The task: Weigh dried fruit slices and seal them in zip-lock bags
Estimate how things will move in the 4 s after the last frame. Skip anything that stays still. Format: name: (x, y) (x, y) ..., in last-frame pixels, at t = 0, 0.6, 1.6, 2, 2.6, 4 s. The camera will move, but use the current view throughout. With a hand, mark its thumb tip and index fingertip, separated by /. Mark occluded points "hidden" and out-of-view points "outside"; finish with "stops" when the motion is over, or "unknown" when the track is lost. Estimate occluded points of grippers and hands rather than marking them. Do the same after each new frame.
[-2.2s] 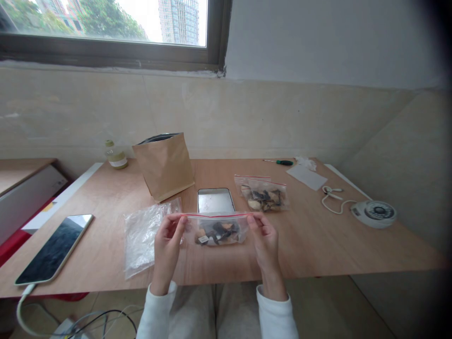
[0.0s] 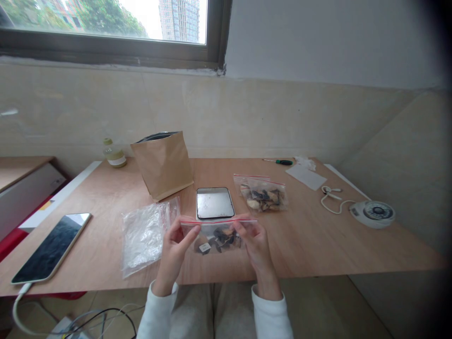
zip-lock bag of dried fruit with white label: (218, 240) (218, 241) (217, 241) (215, 242) (213, 244) (215, 252)
left hand: (199, 226)/(198, 228) (198, 227)/(197, 229) (204, 227)/(203, 229) (201, 227)/(198, 235) (207, 230)/(205, 233) (211, 241)/(214, 240)
right hand: (234, 222)/(232, 224) (235, 223)/(233, 225) (234, 221)/(230, 227) (231, 221)/(228, 228) (224, 230)/(222, 229) (222, 235)/(218, 246)

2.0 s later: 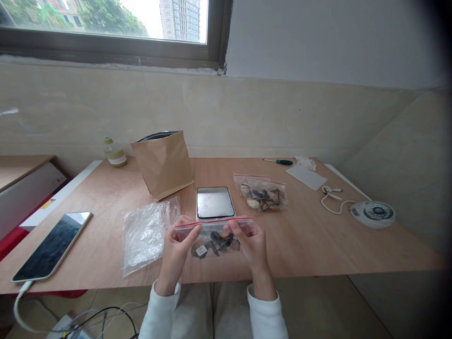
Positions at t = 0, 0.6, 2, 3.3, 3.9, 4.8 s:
zip-lock bag of dried fruit with white label: (215, 241) (213, 243) (214, 252) (215, 246) (207, 239) (277, 212)
left hand: (201, 226)/(197, 234) (207, 229)/(205, 232) (211, 240)/(214, 239) (205, 229)/(206, 230) (181, 218)/(184, 222) (165, 194)/(140, 182)
right hand: (230, 221)/(227, 227) (223, 229)/(222, 228) (222, 234)/(217, 245) (225, 231)/(221, 236) (233, 227)/(225, 228) (294, 197)/(303, 194)

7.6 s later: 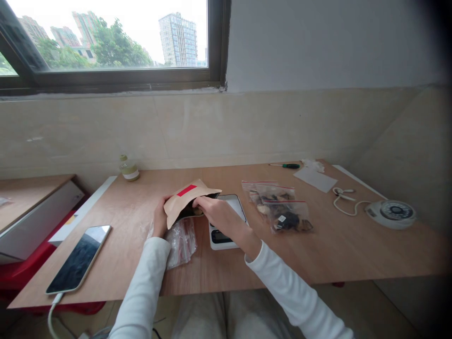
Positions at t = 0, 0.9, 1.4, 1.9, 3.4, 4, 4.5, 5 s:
brown kraft paper pouch: (187, 201) (191, 202) (192, 202) (188, 198) (186, 188) (191, 198) (194, 205) (187, 198)

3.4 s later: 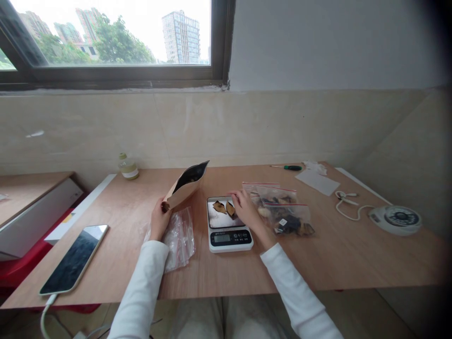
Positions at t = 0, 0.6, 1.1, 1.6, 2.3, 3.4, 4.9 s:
brown kraft paper pouch: (186, 188) (191, 199) (193, 205) (186, 199) (185, 192) (187, 190) (191, 198)
pale dried fruit slice: hidden hidden hidden hidden (200, 183) (221, 219) (220, 222)

